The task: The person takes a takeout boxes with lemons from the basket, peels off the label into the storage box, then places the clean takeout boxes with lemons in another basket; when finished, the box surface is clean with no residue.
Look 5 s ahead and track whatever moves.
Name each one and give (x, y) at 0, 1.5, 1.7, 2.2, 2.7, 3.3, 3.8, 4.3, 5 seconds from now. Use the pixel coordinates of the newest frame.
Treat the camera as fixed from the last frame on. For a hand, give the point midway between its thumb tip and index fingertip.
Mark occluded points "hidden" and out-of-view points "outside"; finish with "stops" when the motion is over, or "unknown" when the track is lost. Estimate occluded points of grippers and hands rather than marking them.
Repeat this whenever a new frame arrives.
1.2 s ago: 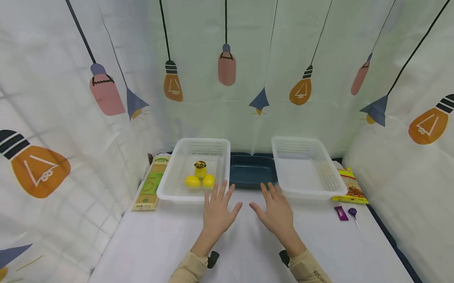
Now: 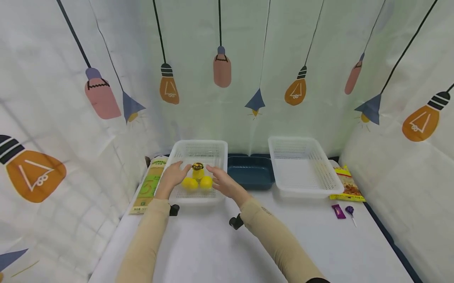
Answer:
clear plastic takeout box with lemons: (198, 175) (199, 176) (199, 175) (198, 170) (197, 165) (211, 166) (229, 178) (244, 191) (253, 215)
round dark and yellow sticker label: (198, 166) (198, 167) (198, 167) (197, 161) (197, 156) (212, 159) (228, 171) (245, 185) (254, 210)
left hand: (176, 163) (172, 175) (171, 174) (170, 169) (170, 164) (184, 168) (200, 182) (216, 195) (227, 223)
right hand: (202, 167) (206, 171) (207, 171) (211, 167) (209, 166) (221, 175) (240, 189) (256, 206) (266, 230)

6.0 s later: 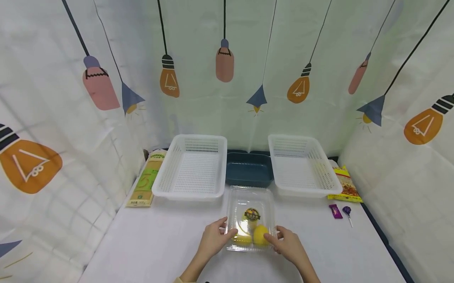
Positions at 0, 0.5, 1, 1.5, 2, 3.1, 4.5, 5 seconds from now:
round dark and yellow sticker label: (252, 215) (251, 214) (251, 214) (251, 214) (251, 214) (251, 214) (246, 196) (249, 173)
right hand: (264, 234) (264, 235) (255, 213) (237, 200) (235, 199) (242, 212) (241, 192) (245, 169)

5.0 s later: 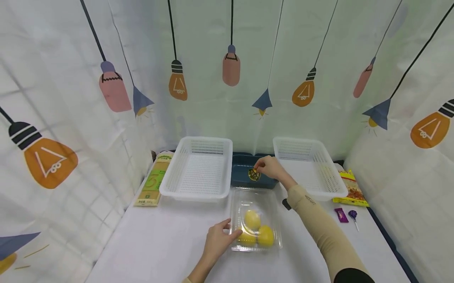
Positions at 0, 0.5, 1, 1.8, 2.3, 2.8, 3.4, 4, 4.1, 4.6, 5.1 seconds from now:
round dark and yellow sticker label: (254, 175) (256, 163) (255, 164) (256, 175) (255, 180) stops
right hand: (250, 170) (251, 160) (252, 163) (252, 171) (249, 170) (249, 173) (265, 207) (265, 227) stops

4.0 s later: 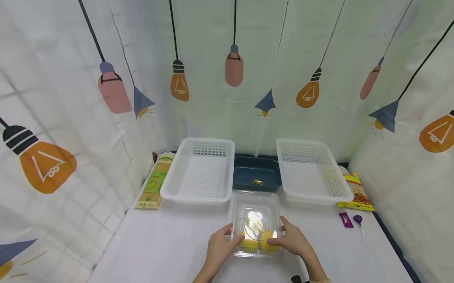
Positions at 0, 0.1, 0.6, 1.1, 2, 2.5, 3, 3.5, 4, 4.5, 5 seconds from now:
clear plastic takeout box with lemons: (256, 224) (256, 224) (256, 224) (257, 227) (269, 209) (284, 189) (298, 168) (301, 162) (308, 164) (309, 170) (311, 175)
left hand: (232, 233) (232, 233) (231, 233) (232, 235) (243, 219) (256, 198) (273, 175) (280, 167) (286, 169) (298, 181) (300, 183)
right hand: (269, 232) (269, 231) (269, 232) (270, 234) (286, 219) (302, 198) (317, 178) (320, 164) (326, 167) (328, 173) (325, 178)

